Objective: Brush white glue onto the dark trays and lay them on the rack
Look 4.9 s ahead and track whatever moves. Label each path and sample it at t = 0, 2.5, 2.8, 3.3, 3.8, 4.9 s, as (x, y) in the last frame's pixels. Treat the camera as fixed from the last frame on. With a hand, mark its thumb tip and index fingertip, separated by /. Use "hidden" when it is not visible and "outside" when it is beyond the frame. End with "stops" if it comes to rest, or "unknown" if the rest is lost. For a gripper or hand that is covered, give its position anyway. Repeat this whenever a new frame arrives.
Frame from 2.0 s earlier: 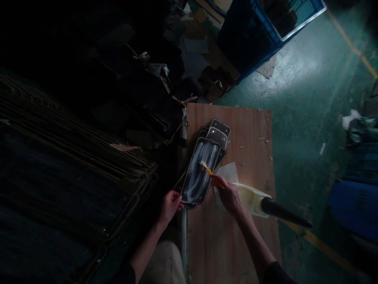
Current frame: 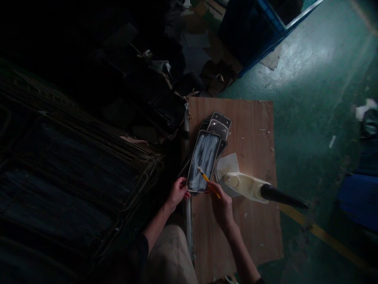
yellow-handled glue brush: (207, 179) (226, 157) (227, 150) (205, 182) (199, 179) (220, 142)
dark rounded tray: (204, 162) (57, 207) stops
left hand: (190, 185)/(188, 182) (182, 195)/(175, 190) (185, 176)/(180, 177) stops
right hand: (212, 192)/(208, 185) (229, 168)/(226, 160) (227, 158)/(224, 152) (209, 194)/(203, 186) (206, 183)/(202, 179) (222, 148)/(221, 144)

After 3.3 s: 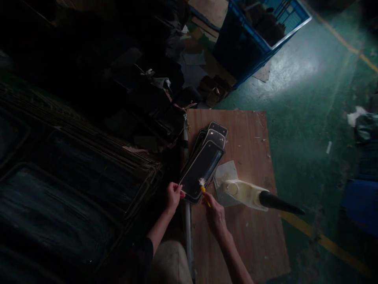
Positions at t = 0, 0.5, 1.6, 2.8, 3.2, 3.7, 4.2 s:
yellow-handled glue brush: (204, 190) (198, 187) (217, 150) (197, 194) (197, 195) (193, 195) (210, 191)
right hand: (208, 202)/(202, 194) (205, 191)/(200, 187) (219, 156)/(218, 152) (200, 205)/(194, 199) (206, 201)/(203, 197) (204, 200)/(201, 197) (216, 198)/(215, 194)

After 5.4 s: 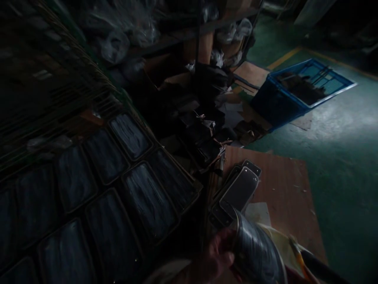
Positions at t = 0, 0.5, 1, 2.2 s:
yellow-handled glue brush: hidden hidden (245, 245) (219, 177)
dark rounded tray: (259, 252) (188, 207) (173, 246) (178, 198)
left hand: (239, 257)/(242, 240) (167, 252)/(176, 221) outside/(161, 240) (135, 205)/(134, 211)

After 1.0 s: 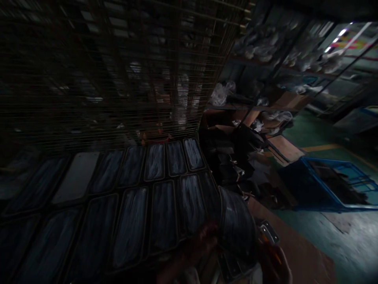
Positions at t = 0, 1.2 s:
yellow-handled glue brush: (273, 252) (265, 205)
dark rounded tray: (237, 225) (235, 206)
left hand: (219, 239)/(223, 224) (184, 200)/(183, 204)
right hand: (261, 249)/(263, 244) (253, 212)/(255, 211)

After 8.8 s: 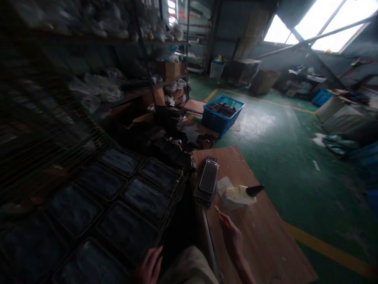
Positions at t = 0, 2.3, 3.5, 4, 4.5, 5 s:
yellow-handled glue brush: (221, 215) (231, 192) hidden hidden (202, 175) (169, 168)
dark rounded tray: (209, 176) (211, 171) (210, 168) (150, 186) (152, 182) (147, 182)
stack of dark trays: (206, 183) (210, 174) (209, 159) (142, 196) (146, 196) (133, 198)
left hand: (167, 247)/(171, 239) (210, 177)/(206, 177) (207, 179)/(203, 169) (151, 187)/(153, 186) (149, 186)/(142, 183) (142, 201)/(140, 206)
right hand: (222, 220)/(221, 215) (231, 195)/(231, 195) unknown

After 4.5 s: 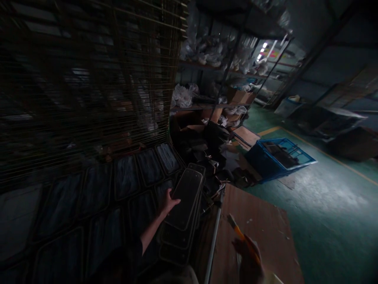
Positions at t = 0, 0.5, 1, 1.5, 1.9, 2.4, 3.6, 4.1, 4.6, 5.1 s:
yellow-handled glue brush: (239, 232) (208, 199) (205, 197) (197, 188) (191, 212) (177, 234) (183, 210) (185, 203) (189, 199) (174, 244)
dark rounded tray: (185, 199) (184, 198) (180, 212) (179, 212) (179, 212) (180, 210) (179, 211) (180, 210) (180, 210) (180, 207)
stack of dark trays: (182, 219) (188, 176) stops
left hand: (180, 200)/(175, 192) (169, 212)/(166, 215) (167, 232)/(159, 236) (166, 232)/(160, 239) (164, 235)/(160, 239) stops
right hand: (246, 243)/(243, 236) (212, 206)/(211, 199) (207, 203)/(205, 196) (198, 190)/(194, 186) (195, 218)/(190, 214) (182, 236)/(176, 231) (189, 213)/(186, 210) (190, 211)/(185, 207) (193, 206)/(188, 202) (182, 249)/(179, 245)

